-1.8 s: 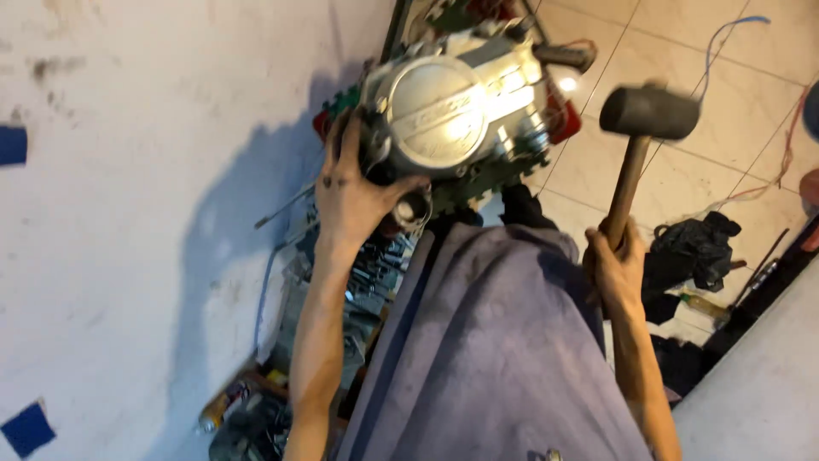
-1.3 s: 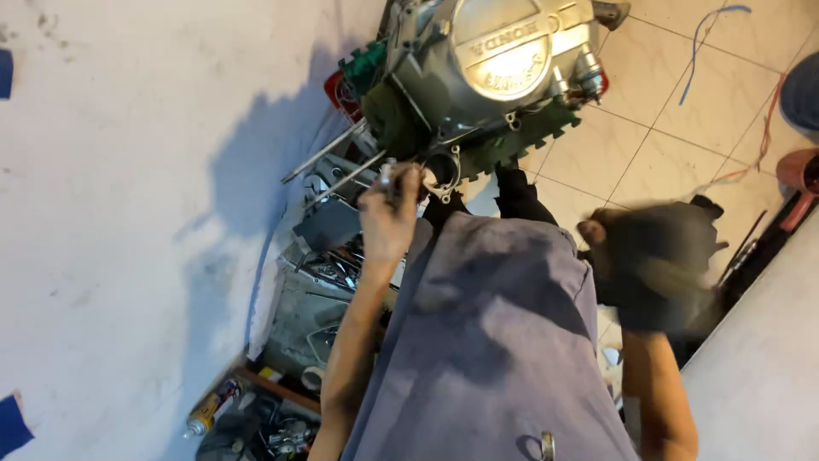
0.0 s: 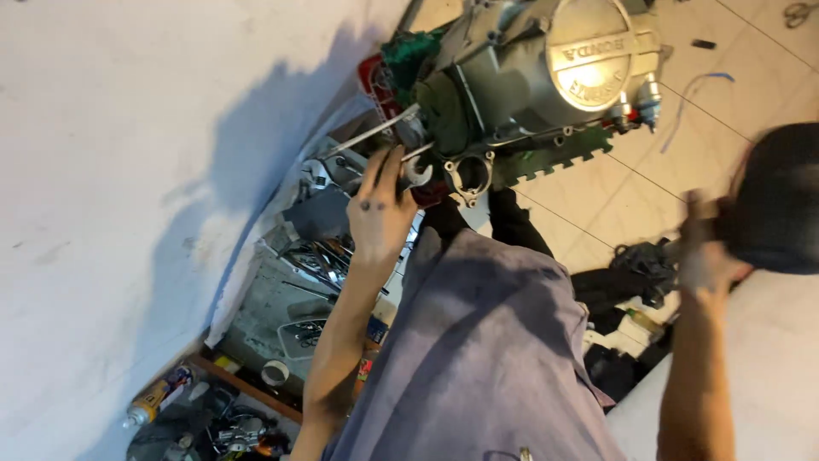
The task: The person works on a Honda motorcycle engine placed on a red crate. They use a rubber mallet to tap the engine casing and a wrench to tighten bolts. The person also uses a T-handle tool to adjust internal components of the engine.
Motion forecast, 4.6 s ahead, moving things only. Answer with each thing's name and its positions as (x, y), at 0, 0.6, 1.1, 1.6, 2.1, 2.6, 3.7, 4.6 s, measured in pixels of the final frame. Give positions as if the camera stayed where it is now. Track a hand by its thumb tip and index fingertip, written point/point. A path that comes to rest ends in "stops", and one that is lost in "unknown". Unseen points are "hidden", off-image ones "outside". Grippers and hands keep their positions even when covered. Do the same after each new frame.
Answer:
black rubber mallet with wooden handle: (755, 211) (444, 253) (524, 234) (578, 182) (580, 147) (665, 77) stops
steel combination wrench: (409, 177) (366, 266) (435, 249) (506, 241) (514, 212) (514, 193) hidden (490, 22)
left hand: (403, 190)/(401, 153) (387, 266)/(380, 264) (458, 269)/(438, 246) (525, 253)/(513, 226) (533, 226)/(515, 186) (530, 200)/(534, 191) (519, 66)/(461, 44) (515, 51)/(459, 21)
right hand: (688, 204)/(687, 224) (467, 265)/(472, 248) (553, 256)/(542, 226) (590, 195)/(583, 183) (585, 154)/(578, 142) (578, 179)/(580, 177) outside outside

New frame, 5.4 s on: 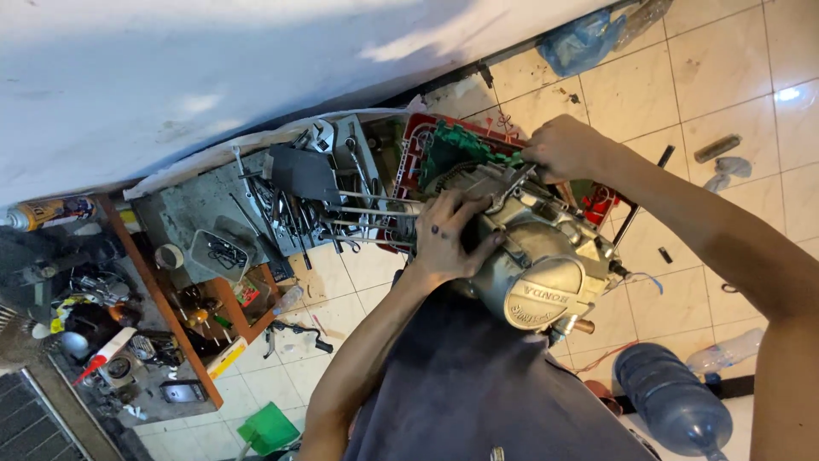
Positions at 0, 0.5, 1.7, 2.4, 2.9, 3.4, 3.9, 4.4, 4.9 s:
steel combination wrench: (516, 184) (520, 191) (561, 170) (643, 266) (615, 299) (579, 305) (579, 307) (626, 278) (579, 263)
left hand: (500, 239)/(487, 200) (495, 240)/(487, 199) (458, 266)/(454, 235) (499, 212)/(488, 181) (545, 216)/(528, 169) (585, 212)/(552, 169) (587, 212)/(549, 167) (639, 277)/(624, 219) (605, 285)/(602, 245)
right hand: (547, 179)/(536, 158) (550, 188)/(524, 160) (568, 184)/(564, 176) (629, 287)/(616, 293) (615, 299)/(601, 301) (593, 307)/(586, 305) (595, 311)/(594, 306) (630, 292)/(630, 291) (596, 261)/(586, 267)

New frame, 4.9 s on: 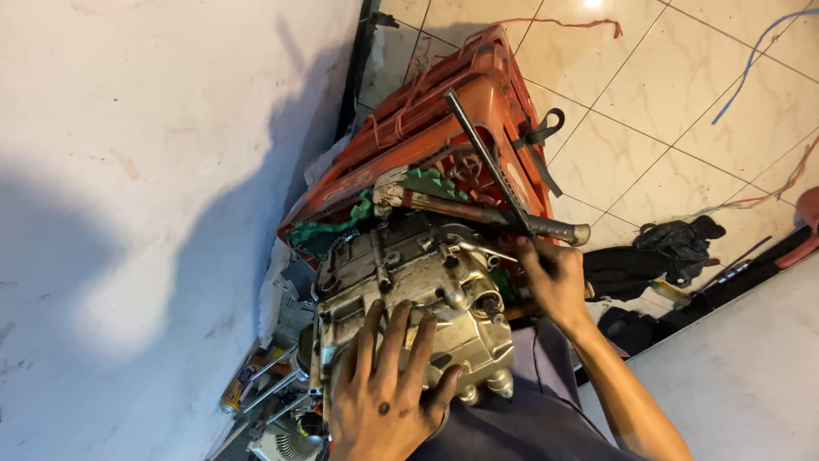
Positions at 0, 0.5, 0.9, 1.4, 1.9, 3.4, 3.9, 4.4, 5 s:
steel combination wrench: (507, 257) (521, 255) (491, 214) (430, 204) (402, 227) (425, 230) (442, 209) (341, 216) outside
left hand: (453, 369)/(425, 319) (454, 367)/(425, 318) (445, 371)/(419, 320) (409, 209)/(405, 183) (393, 221)/(399, 208) (382, 235)/(411, 208) (428, 217)/(433, 184) (325, 257)/(325, 238) outside
right hand: (523, 243)/(524, 250) (544, 242)/(550, 237) (510, 180)/(520, 169) (370, 183)/(368, 153) (326, 192)/(312, 180) (480, 255)/(459, 240) (532, 229)/(523, 218) (522, 241)/(526, 213) (513, 248)/(513, 226)

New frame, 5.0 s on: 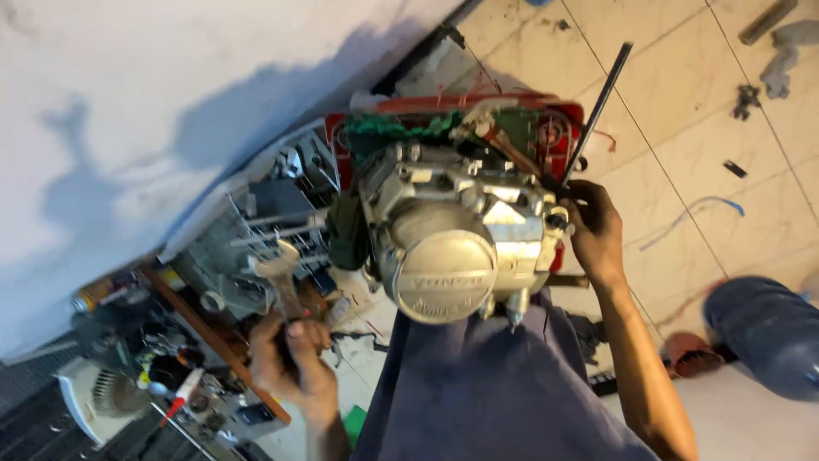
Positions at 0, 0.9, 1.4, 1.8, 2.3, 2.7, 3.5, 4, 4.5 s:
steel combination wrench: (288, 301) (511, 366) (560, 366) (525, 405) (521, 435) (578, 400) (668, 320) (532, 284) (543, 274)
left hand: (300, 321)/(296, 309) (494, 373)/(489, 358) (496, 316)/(488, 303) (495, 312)/(474, 309) (498, 313)/(483, 316) (493, 294)/(477, 281) (528, 310)/(496, 305) (532, 333)/(510, 331) (520, 310)/(514, 300)
right hand: (566, 200)/(570, 186) (540, 363)/(527, 362) (577, 336)/(559, 343) (547, 377)/(533, 379) (538, 408)/(526, 409) (579, 376)/(571, 382) (646, 312)/(638, 325) (533, 296)/(532, 268) (544, 284)/(539, 268)

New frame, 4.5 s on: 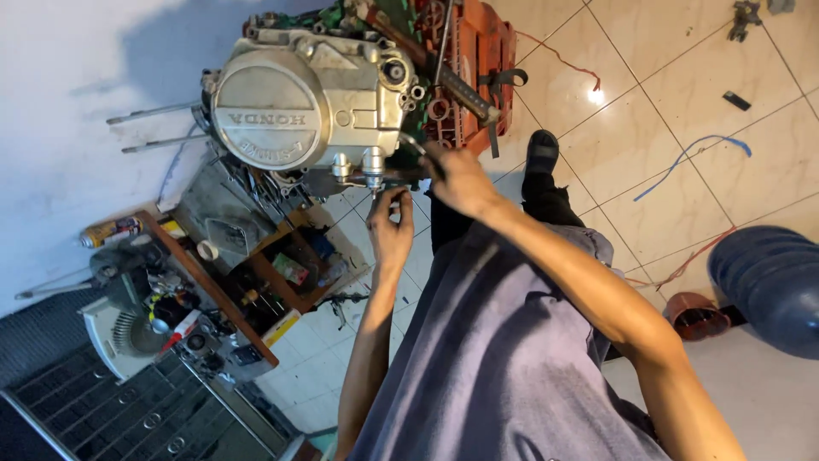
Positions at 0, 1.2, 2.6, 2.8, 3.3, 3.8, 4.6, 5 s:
steel combination wrench: (425, 156) (415, 124) (437, 113) (440, 111) (425, 97) (425, 97) (452, 84) hidden
left hand: (404, 194)/(403, 188) (406, 165)/(401, 156) (414, 157)/(415, 147) (416, 151)/(417, 141) (414, 153)/(415, 144) (411, 152)/(413, 142) (443, 124)/(452, 111) (443, 145)/(452, 135)
right hand: (424, 166)/(422, 152) (431, 96)/(434, 61) (454, 79)/(465, 68) (460, 76)/(470, 67) (426, 57)/(435, 35) (423, 60)/(436, 14) (432, 63)/(444, 21) (459, 57)/(448, 33)

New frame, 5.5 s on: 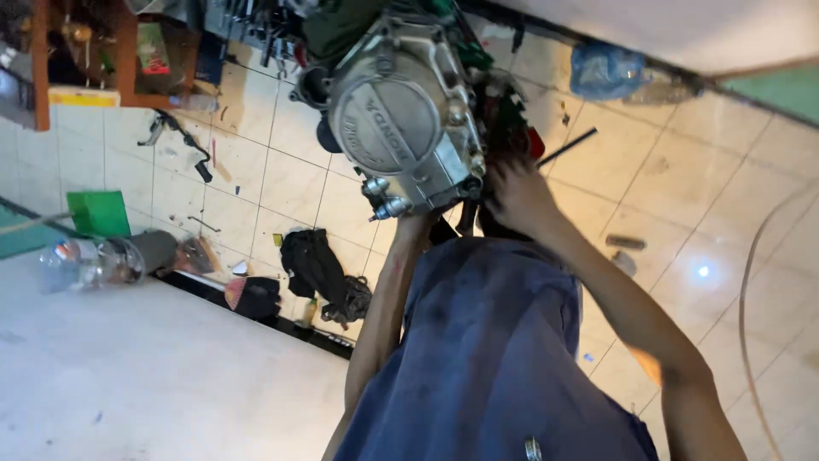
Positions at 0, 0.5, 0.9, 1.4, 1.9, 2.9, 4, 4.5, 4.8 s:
steel combination wrench: hidden hidden (493, 175) (481, 158) hidden hidden (469, 167) (455, 232) (491, 228)
black T-handle socket tool: (548, 159) (548, 159) (548, 159) (548, 159) (548, 159) (548, 159) (548, 159) (543, 142) (571, 171)
left hand: (431, 191)/(430, 183) (442, 197)/(432, 189) (455, 181)/(436, 175) (460, 168)/(437, 166) (458, 175)/(434, 174) (454, 179)/(428, 169) (454, 172)/(436, 167) (454, 229)/(448, 221) (501, 226)/(488, 216)
right hand: (490, 198)/(494, 169) (502, 179)/(517, 174) (472, 175)/(486, 167) (493, 172)/(492, 151) (494, 161)/(504, 151) (502, 172)/(514, 149) (491, 166)/(503, 168) (536, 142)/(555, 112) (557, 149)/(564, 155)

